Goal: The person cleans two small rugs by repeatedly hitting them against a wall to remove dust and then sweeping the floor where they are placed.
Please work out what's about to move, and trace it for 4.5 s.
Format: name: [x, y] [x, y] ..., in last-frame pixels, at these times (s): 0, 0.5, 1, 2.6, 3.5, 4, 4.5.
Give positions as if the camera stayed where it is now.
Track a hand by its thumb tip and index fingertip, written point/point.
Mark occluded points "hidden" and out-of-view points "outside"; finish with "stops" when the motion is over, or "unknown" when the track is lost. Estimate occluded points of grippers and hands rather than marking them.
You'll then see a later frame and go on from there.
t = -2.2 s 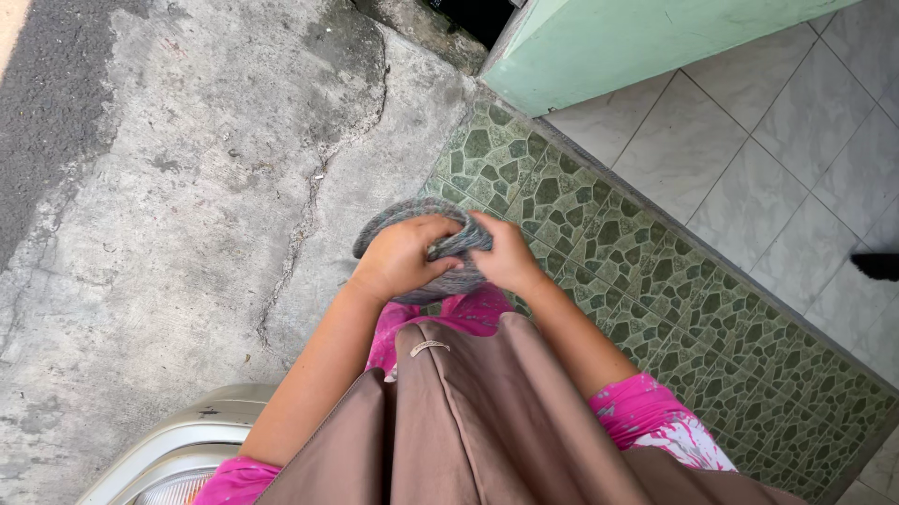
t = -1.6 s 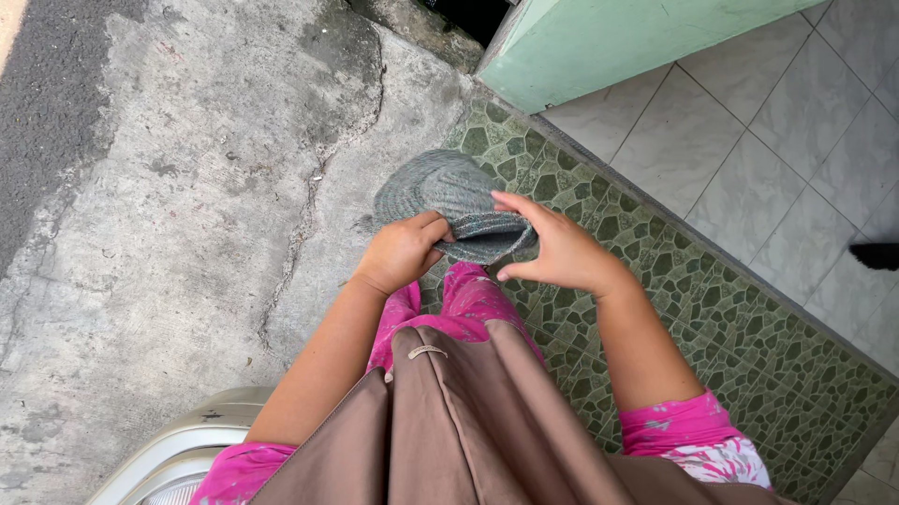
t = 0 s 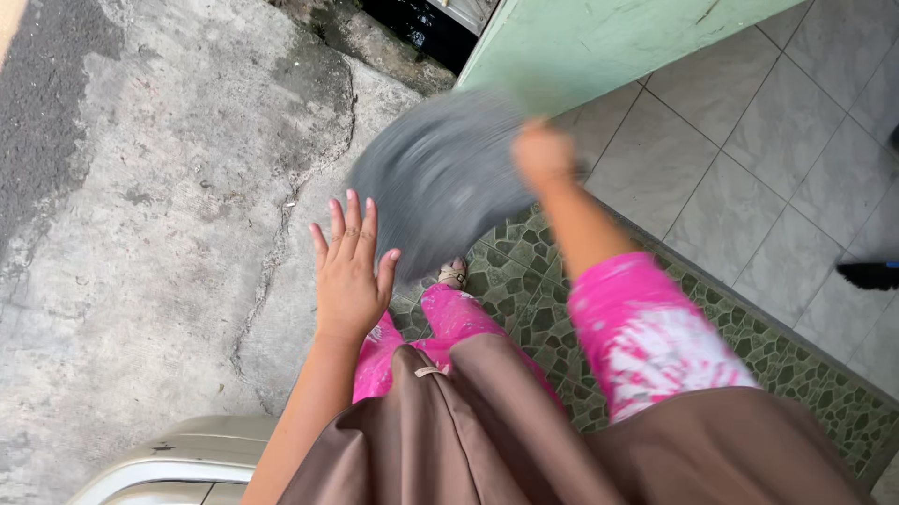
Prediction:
gray braided oval rug: [438, 180] [500, 246] [315, 296] [533, 289] [700, 416] [595, 236] [705, 400]
left hand: [395, 252]/[366, 204] [398, 278]/[374, 235] [409, 290]/[383, 239] [468, 318]/[472, 266] [587, 294]/[605, 248] [601, 276]/[620, 225] [560, 281]/[580, 230]
right hand: [525, 157]/[524, 153] [444, 285]/[443, 281] [437, 223]/[437, 206] [564, 271]/[569, 259] [619, 360]/[628, 361] [608, 291]/[609, 286] [580, 283]/[592, 289]

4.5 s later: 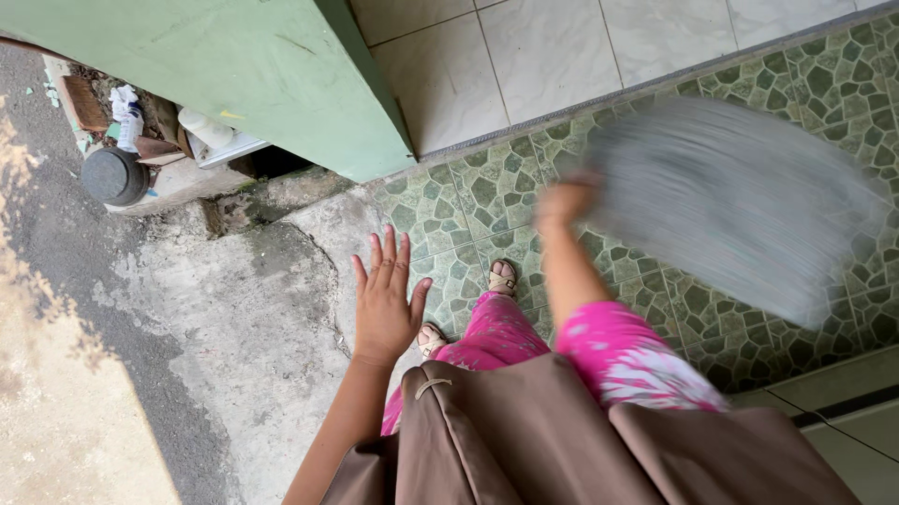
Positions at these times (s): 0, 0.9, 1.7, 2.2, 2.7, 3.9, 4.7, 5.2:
gray braided oval rug: [730, 203] [784, 253] [646, 268] [334, 187] [703, 247] [860, 259] [447, 294] [504, 319]
left hand: [428, 277]/[402, 234] [408, 318]/[384, 273] [436, 320]/[415, 271] [412, 336]/[384, 285] [406, 336]/[377, 292] [403, 331]/[372, 290] [389, 340]/[348, 299] [476, 310]/[475, 274]
right hand: [534, 215]/[550, 209] [622, 233]/[647, 210] [699, 277]/[697, 262] [387, 254]/[379, 244] [695, 273]/[706, 268] [754, 317]/[793, 280] [478, 277]/[469, 248] [562, 326]/[535, 302]

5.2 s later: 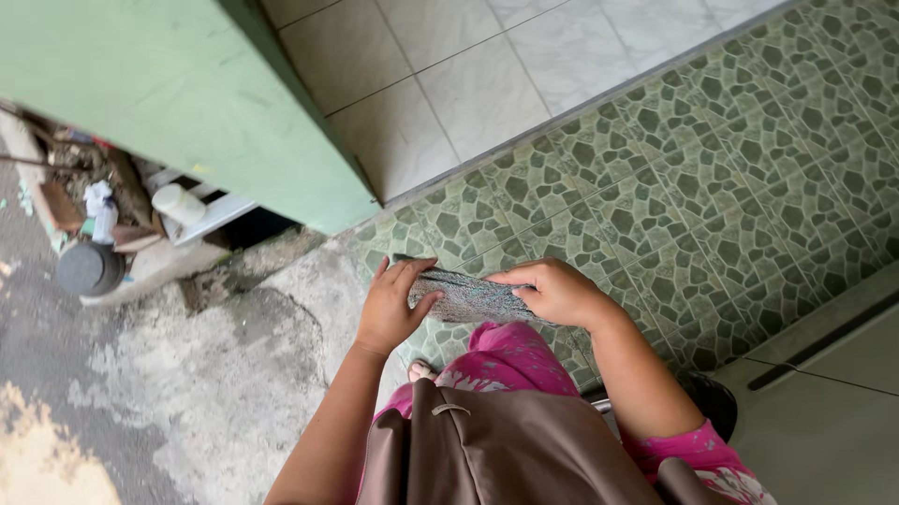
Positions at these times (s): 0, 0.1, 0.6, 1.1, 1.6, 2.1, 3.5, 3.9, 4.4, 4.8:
gray braided oval rug: [466, 296] [490, 288] [596, 177] [659, 69] outside outside outside outside outside outside
left hand: [441, 293]/[434, 261] [458, 275]/[452, 256] [583, 177]/[575, 169] [675, 30]/[669, 20] outside outside outside outside outside outside
right hand: [518, 293]/[491, 277] [545, 278]/[519, 261] [671, 179]/[691, 143] [650, 78]/[672, 56] outside outside outside outside outside outside

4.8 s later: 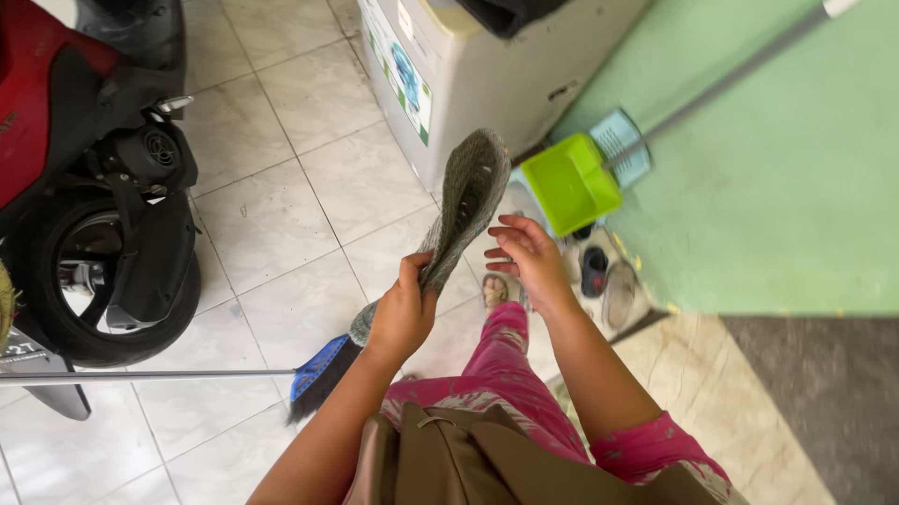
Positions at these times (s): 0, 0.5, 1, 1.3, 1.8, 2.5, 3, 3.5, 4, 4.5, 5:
gray braided oval rug: [457, 217] [468, 159] [449, 153] [434, 155] [439, 63] [541, 9] [541, 9] hidden hidden hidden hidden
black rectangular mat: [508, 14] [508, 14] outside outside [710, 158] [540, 219] [458, 306] [400, 468] outside outside outside
left hand: [429, 289]/[422, 257] [469, 190]/[459, 164] [462, 188]/[448, 163] [442, 170]/[425, 149] [451, 32]/[441, 9] [472, 209]/[445, 220] [451, 412]/[458, 415] outside outside outside outside
right hand: [503, 238]/[501, 221] [534, 50]/[526, 61] outside outside [864, 62]/[841, 38] [630, 157]/[607, 146] [471, 258]/[460, 264] [372, 434]/[387, 458] outside [205, 444]/[196, 459] outside

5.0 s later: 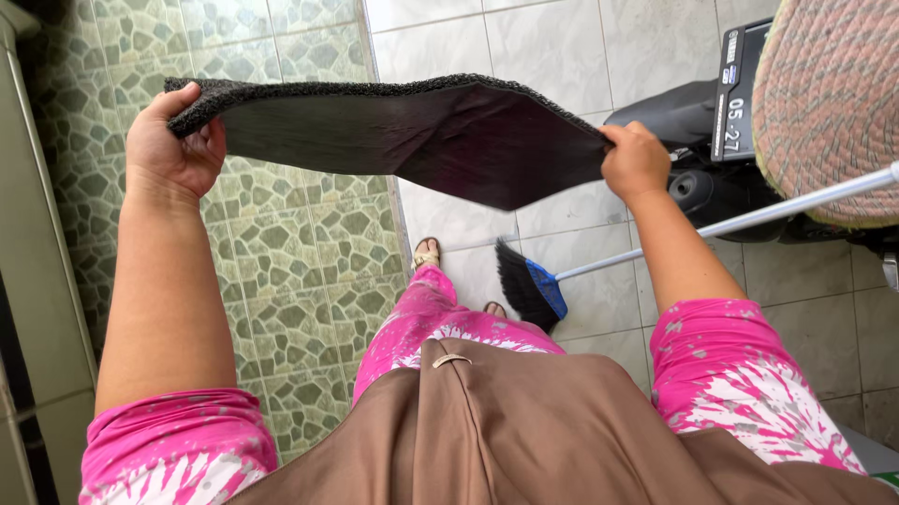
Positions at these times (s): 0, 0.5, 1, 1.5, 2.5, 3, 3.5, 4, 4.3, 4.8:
black rectangular mat: [407, 133] [433, 154] stops
blue broom with black bristles: [709, 230] [709, 230] [682, 237] [657, 255] [457, 274] [313, 271] [504, 231] [361, 228] [509, 199] [359, 208]
left hand: [189, 87]/[185, 88] [280, 210]/[270, 182] [430, 220]/[423, 183] [430, 253]/[421, 214] [302, 269]/[299, 230] [290, 247]/[286, 208] [272, 242]/[264, 200] [291, 219]/[286, 174] [296, 203]/[290, 158] [311, 175]/[306, 125]
right hand: [613, 147]/[598, 136] [591, 225]/[583, 216] [696, 244]/[708, 230] [684, 264]/[683, 257] [463, 286]/[464, 289] [347, 315]/[354, 305] [490, 264]/[495, 265] [381, 279]/[387, 278] [497, 236]/[498, 237] [378, 247]/[383, 247]

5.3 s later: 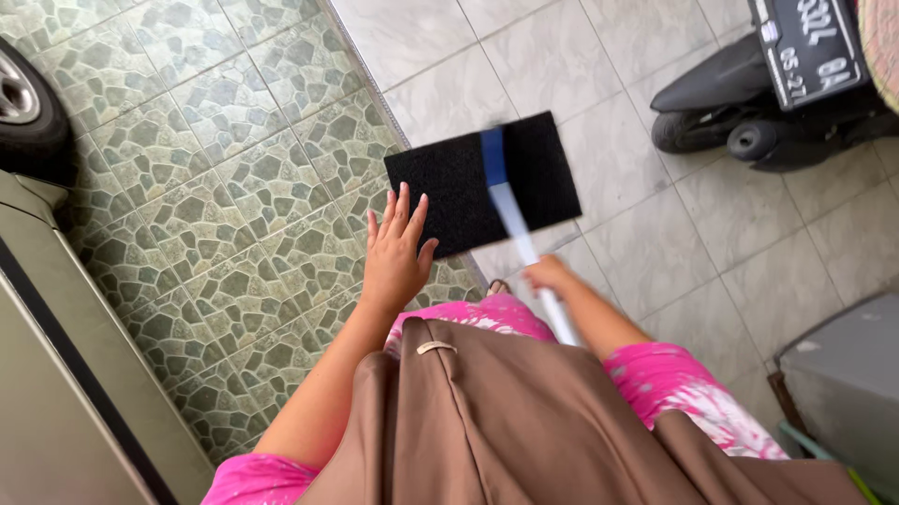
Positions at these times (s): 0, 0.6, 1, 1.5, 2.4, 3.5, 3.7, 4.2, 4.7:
blue broom with black bristles: [523, 241] [573, 267] [400, 304] [454, 295] [442, 277] [401, 293] [545, 273] [454, 291] [636, 298]
left hand: [435, 242]/[425, 195] [381, 273]/[385, 229] [408, 281]/[422, 240] [397, 286]/[414, 246] [383, 267]/[395, 223] [401, 250]/[411, 205] [406, 252]/[411, 206] [428, 249]/[434, 203] [454, 275]/[463, 233]
right hand: [524, 275]/[527, 274] [553, 283]/[554, 288] [412, 331]/[407, 328] [453, 337]/[452, 335] [453, 336]/[466, 317] [427, 324]/[425, 299] [537, 298]/[546, 282] [472, 316]/[472, 296] [614, 325]/[630, 307]

